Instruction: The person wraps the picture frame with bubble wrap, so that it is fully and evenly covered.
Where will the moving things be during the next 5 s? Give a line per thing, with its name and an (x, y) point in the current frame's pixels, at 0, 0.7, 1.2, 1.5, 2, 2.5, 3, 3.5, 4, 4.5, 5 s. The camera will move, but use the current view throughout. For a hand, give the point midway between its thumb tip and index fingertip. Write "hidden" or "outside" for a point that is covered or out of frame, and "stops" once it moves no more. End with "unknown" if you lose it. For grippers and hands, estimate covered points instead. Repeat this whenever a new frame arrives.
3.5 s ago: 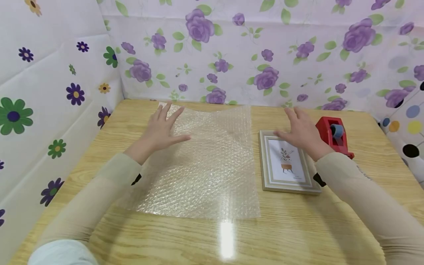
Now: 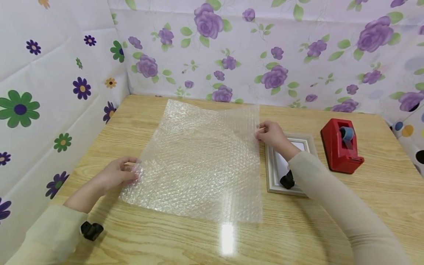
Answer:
clear bubble wrap sheet: (203, 158) (205, 159) (208, 159) (210, 159) (212, 159) (213, 158) (216, 159) (218, 158) stops
left hand: (139, 167) (143, 158) (147, 149) (151, 144) (155, 138) (153, 134) (142, 143) (146, 139) (151, 135) stops
right hand: (253, 132) (256, 137) (259, 140) (262, 138) (269, 133) (275, 139) (279, 146) (283, 152) (291, 150) (304, 154) (315, 164)

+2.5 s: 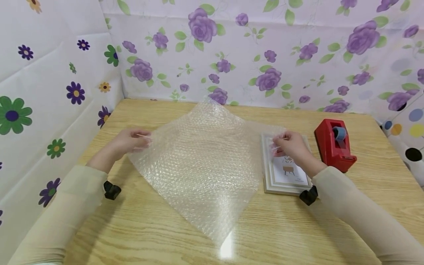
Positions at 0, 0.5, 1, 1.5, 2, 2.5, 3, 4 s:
left hand: (149, 138) (138, 147) (142, 143) (147, 139) (146, 139) (147, 140) stops
right hand: (270, 140) (274, 147) (279, 153) (286, 151) (299, 155) (310, 164) (308, 171) (309, 166)

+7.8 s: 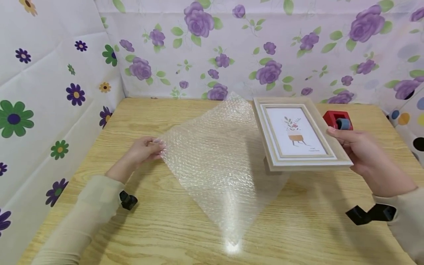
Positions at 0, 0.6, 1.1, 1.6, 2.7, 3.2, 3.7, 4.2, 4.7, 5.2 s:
clear bubble wrap sheet: (233, 158) (247, 159) (250, 157) (250, 157) stops
picture frame with plant print: hidden hidden (249, 137) (246, 140) (244, 144) (244, 144) (242, 145) (239, 145) stops
left hand: (163, 145) (171, 148) (173, 149) (173, 149) (174, 149) (172, 147) (172, 148) (171, 146) (179, 142) (207, 169)

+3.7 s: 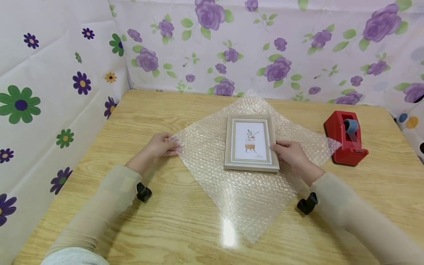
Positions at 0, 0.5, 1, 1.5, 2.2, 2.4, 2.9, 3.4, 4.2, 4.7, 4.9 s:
left hand: (177, 141) (175, 140) (184, 136) (212, 164) (216, 193) (215, 194) (214, 192) (213, 197) (215, 180) (217, 163) (217, 158)
right hand: (268, 143) (266, 144) (268, 147) (268, 170) (271, 194) (272, 193) (272, 190) (272, 197) (273, 184) (274, 169) (273, 163)

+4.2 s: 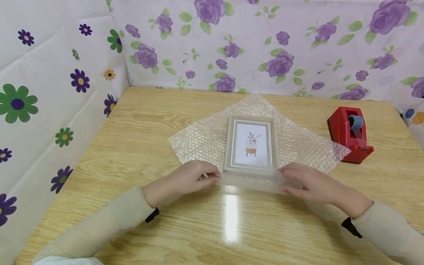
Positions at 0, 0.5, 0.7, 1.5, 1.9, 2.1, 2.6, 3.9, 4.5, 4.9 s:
left hand: (216, 179) (218, 161) (218, 157) (234, 160) (242, 169) (242, 170) (242, 173) (244, 178) stops
right hand: (275, 182) (276, 167) (275, 161) (272, 154) (272, 143) (269, 130) (263, 114) (262, 123) (263, 120) (263, 105)

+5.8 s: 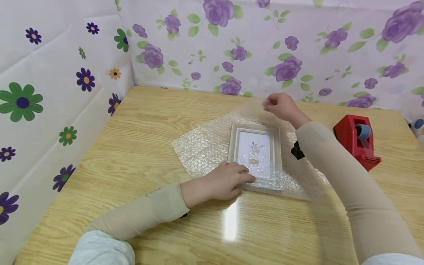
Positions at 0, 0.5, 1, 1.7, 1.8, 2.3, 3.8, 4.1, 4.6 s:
left hand: (246, 184) (246, 184) (246, 184) (245, 184) (245, 184) (245, 184) (170, 135) (170, 140) (180, 150)
right hand: (261, 108) (264, 113) (264, 128) (261, 142) (261, 142) (257, 150) (254, 161) (254, 161) unknown

